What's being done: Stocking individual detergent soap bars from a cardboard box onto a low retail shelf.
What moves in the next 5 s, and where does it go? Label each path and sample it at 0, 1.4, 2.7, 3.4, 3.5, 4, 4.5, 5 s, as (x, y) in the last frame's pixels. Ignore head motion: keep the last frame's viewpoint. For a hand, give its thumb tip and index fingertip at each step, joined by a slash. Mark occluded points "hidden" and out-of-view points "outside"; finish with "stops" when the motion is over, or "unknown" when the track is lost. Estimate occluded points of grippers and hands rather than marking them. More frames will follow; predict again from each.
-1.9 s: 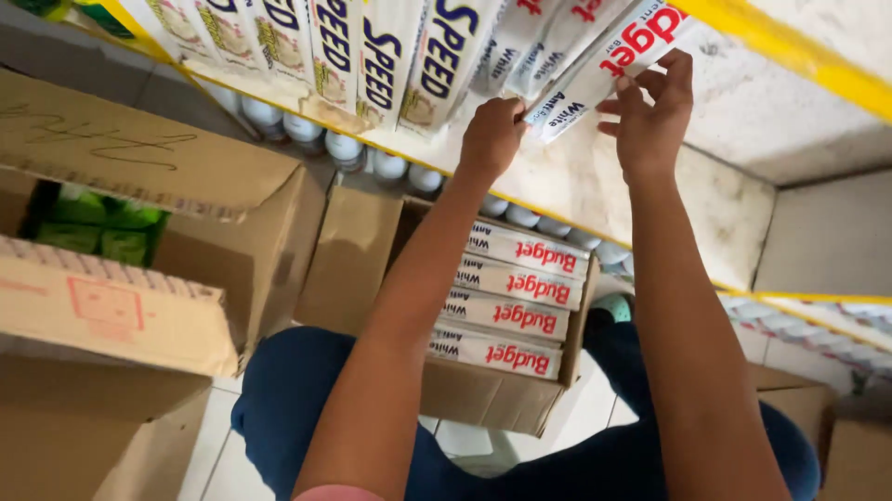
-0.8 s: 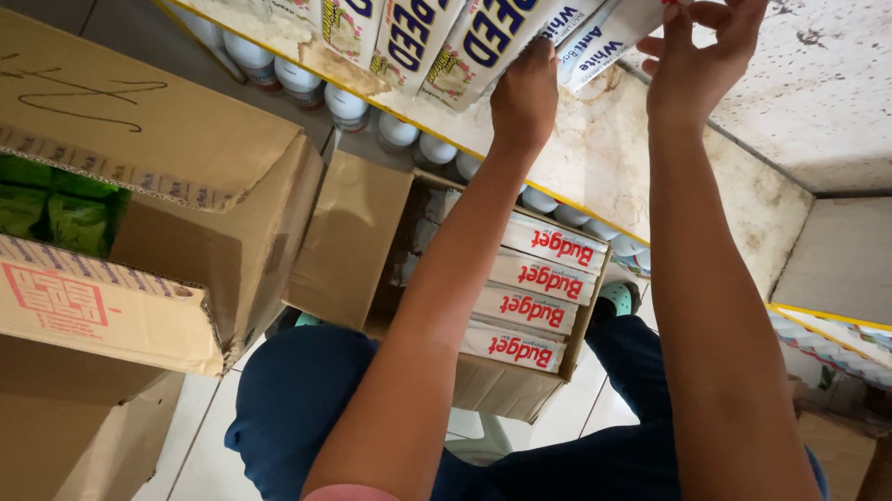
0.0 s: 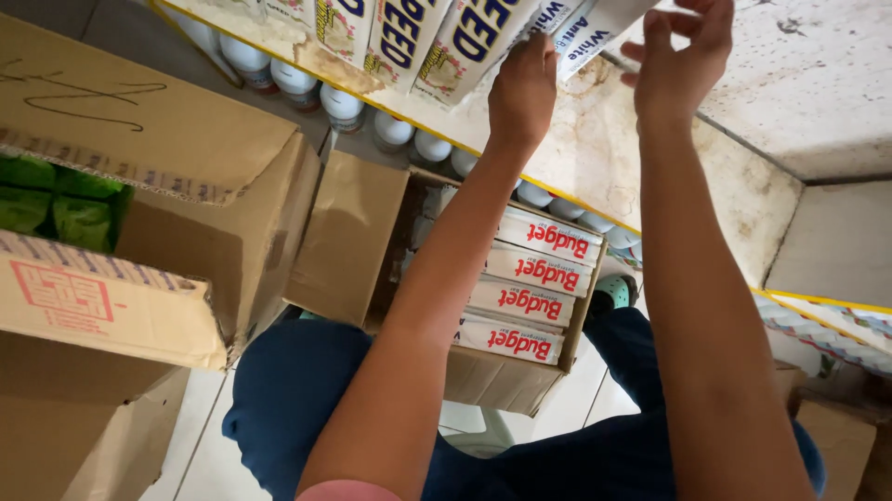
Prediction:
white Budget detergent bar: (606, 22) (615, 6) stops
white Budget detergent bar: (527, 267) (518, 252) (619, 185) (591, 8) (574, 7) (553, 9) (545, 1) outside
left hand: (557, 51)/(546, 57) (463, 247)/(458, 237) (497, 262)/(499, 245) (554, 59)/(533, 34) (550, 53)/(523, 22) (552, 53)/(513, 13) (546, 57)/(517, 11) (537, 59)/(517, 6)
right hand: (657, 12)/outside (523, 300)/(522, 291) (596, 259)/(623, 247) (619, 7)/outside outside outside outside outside

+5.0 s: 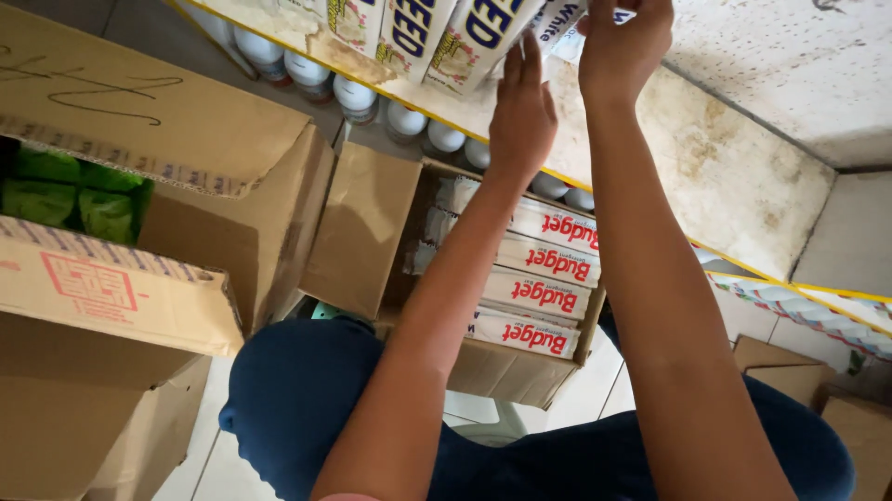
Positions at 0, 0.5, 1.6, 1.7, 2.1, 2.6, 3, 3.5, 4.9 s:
white Budget detergent bar: (549, 224) (549, 224) (563, 278) (563, 281) (564, 310) (552, 318) (630, 256) (695, 121) (647, 14)
left hand: (547, 84)/(527, 33) (533, 201)/(522, 202) (484, 261)/(480, 250) (481, 270)/(475, 264) (482, 326)/(474, 319) (469, 365)/(466, 354) (526, 332)/(528, 315) (577, 224)/(574, 208) (583, 59)/(574, 63)
right hand: outside (589, 245)/(583, 236) (536, 304)/(535, 287) (535, 307)/(536, 293) (543, 331)/(545, 323) (528, 351)/(539, 341) (577, 342)/(616, 314) (642, 218)/(668, 184) (631, 60)/(667, 35)

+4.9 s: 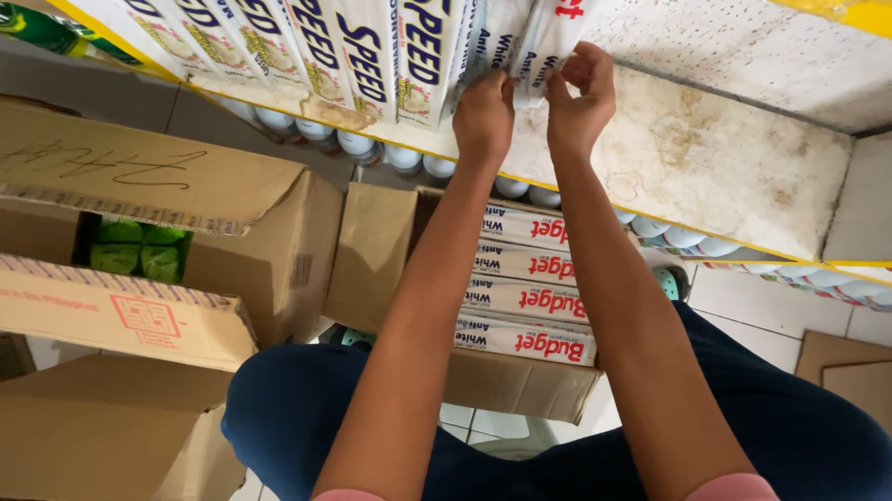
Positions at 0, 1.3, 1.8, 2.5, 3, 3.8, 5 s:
white Budget detergent bar: (553, 35) (555, 35) (567, 17) stops
white Budget detergent bar: (527, 340) (527, 340) (527, 340) (523, 338) (520, 332) (524, 350) (535, 38)
left hand: (511, 81)/(505, 86) (521, 65)/(501, 59) (528, 161)/(519, 164) (453, 314)/(443, 306) (453, 315)/(429, 294) (441, 361)/(449, 346) (479, 124)/(475, 104)
right hand: (551, 74)/(574, 47) (549, 71)/(569, 70) (567, 154)/(575, 152) (512, 355)/(500, 350) (506, 357)/(495, 351) (498, 378)/(500, 370) (528, 94)/(545, 68)

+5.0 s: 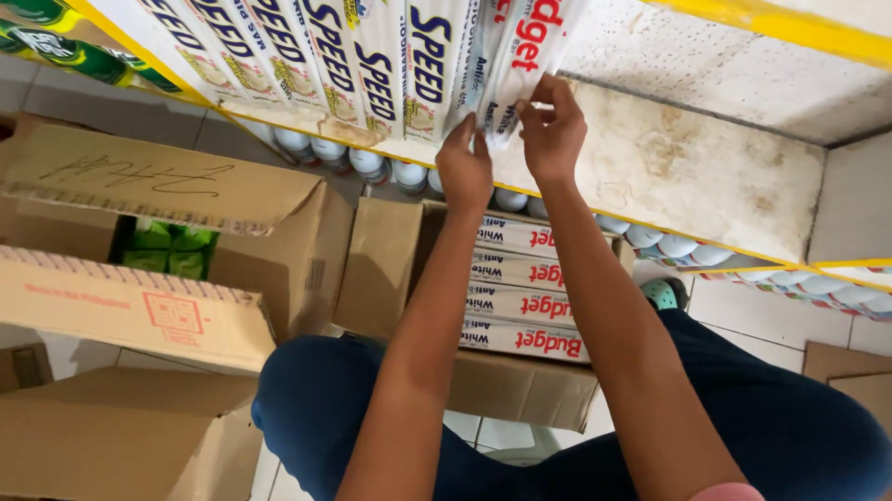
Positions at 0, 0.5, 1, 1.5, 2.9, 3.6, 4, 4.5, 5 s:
white Budget detergent bar: (524, 58) (508, 48) (498, 46) (496, 54) (495, 46) stops
white Budget detergent bar: (521, 305) (521, 305) (521, 305) (521, 305) (537, 300) (537, 327) (529, 348) (531, 301) (589, 115)
left hand: (479, 132)/(475, 115) (492, 133)/(468, 100) (489, 139)/(471, 102) (484, 128)/(474, 90) (457, 281)/(457, 276) (469, 321)/(465, 312) (454, 358)/(457, 345) (438, 361)/(449, 349) (510, 207)/(506, 203)
right hand: (520, 104)/(533, 82) (510, 83)/(522, 61) (503, 84)/(517, 67) (498, 89)/(500, 90) (517, 324)/(512, 314) (508, 341)/(508, 333) (498, 368)/(501, 366) (500, 357)/(507, 344) (558, 195)/(572, 182)

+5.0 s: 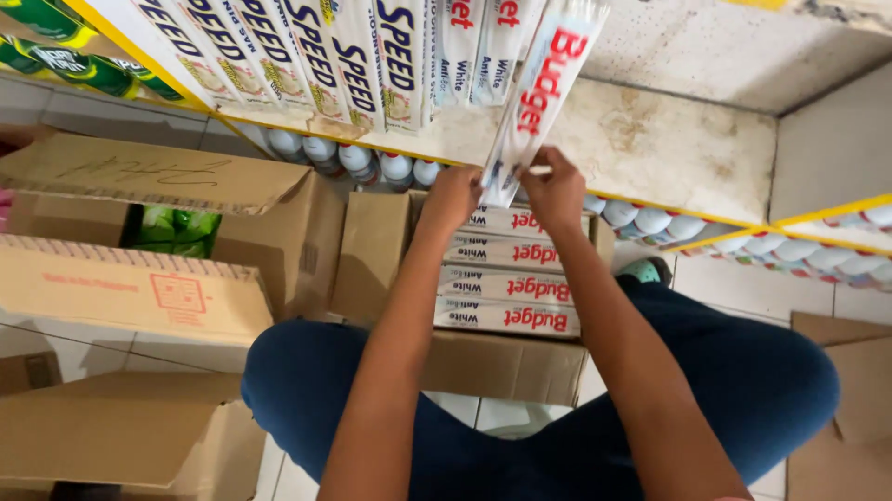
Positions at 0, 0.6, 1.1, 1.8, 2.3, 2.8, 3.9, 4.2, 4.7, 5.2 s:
white Budget detergent bar: (541, 100) (503, 48) (501, 52) (493, 56) (498, 53) (510, 28) stops
white Budget detergent bar: (510, 252) (510, 252) (510, 252) (510, 252) (510, 252) (510, 252) (537, 249) (533, 252) (527, 284) (523, 263)
left hand: (481, 189)/(477, 186) (471, 101)/(471, 96) (465, 97)/(467, 100) (463, 91)/(459, 86) (464, 88)/(459, 89) (476, 113)/(467, 116) (479, 240)/(467, 222) (479, 246)/(468, 234) (476, 312)/(474, 303) (461, 324)/(467, 312)
right hand: (519, 170)/(530, 158) (502, 78)/(510, 63) (499, 75)/(504, 63) (495, 69)/(505, 70) (493, 81)/(503, 83) (505, 106)/(511, 101) (521, 284)/(517, 275) (522, 282)/(522, 273) (507, 311)/(508, 311) (500, 315)/(516, 302)

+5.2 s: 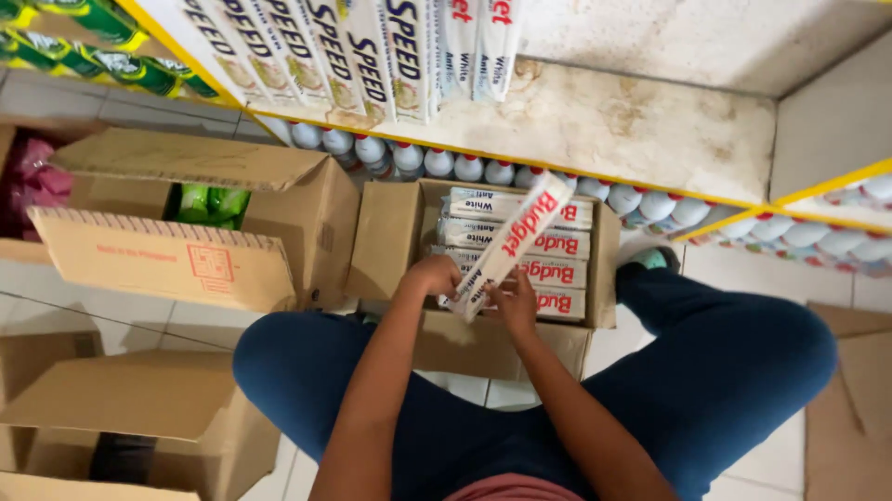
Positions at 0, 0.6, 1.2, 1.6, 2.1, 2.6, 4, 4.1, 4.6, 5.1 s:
white Budget detergent bar: (511, 244) (473, 52) (454, 35) (446, 29) (434, 28) (423, 51) (439, 37) stops
white Budget detergent bar: (495, 206) (495, 206) (495, 206) (495, 206) (495, 206) (495, 206) (515, 202) (516, 205) (521, 218) (513, 267)
left hand: (452, 299)/(458, 288) (447, 146)/(442, 142) (422, 101)/(423, 96) (425, 93)/(417, 76) (425, 92)/(416, 58) (429, 90)/(411, 55) (459, 197)/(447, 178) (461, 195)/(448, 184) (456, 205)/(452, 202) (459, 298)/(459, 290)
right hand: (487, 287)/(502, 275) (469, 119)/(479, 98) (448, 76)/(455, 57) (443, 63)/(450, 56) (416, 28)/(432, 27) (417, 3)/(430, 18) (516, 235)/(516, 226) (516, 235)/(516, 226) (515, 238)/(515, 230) (500, 284)/(503, 282)

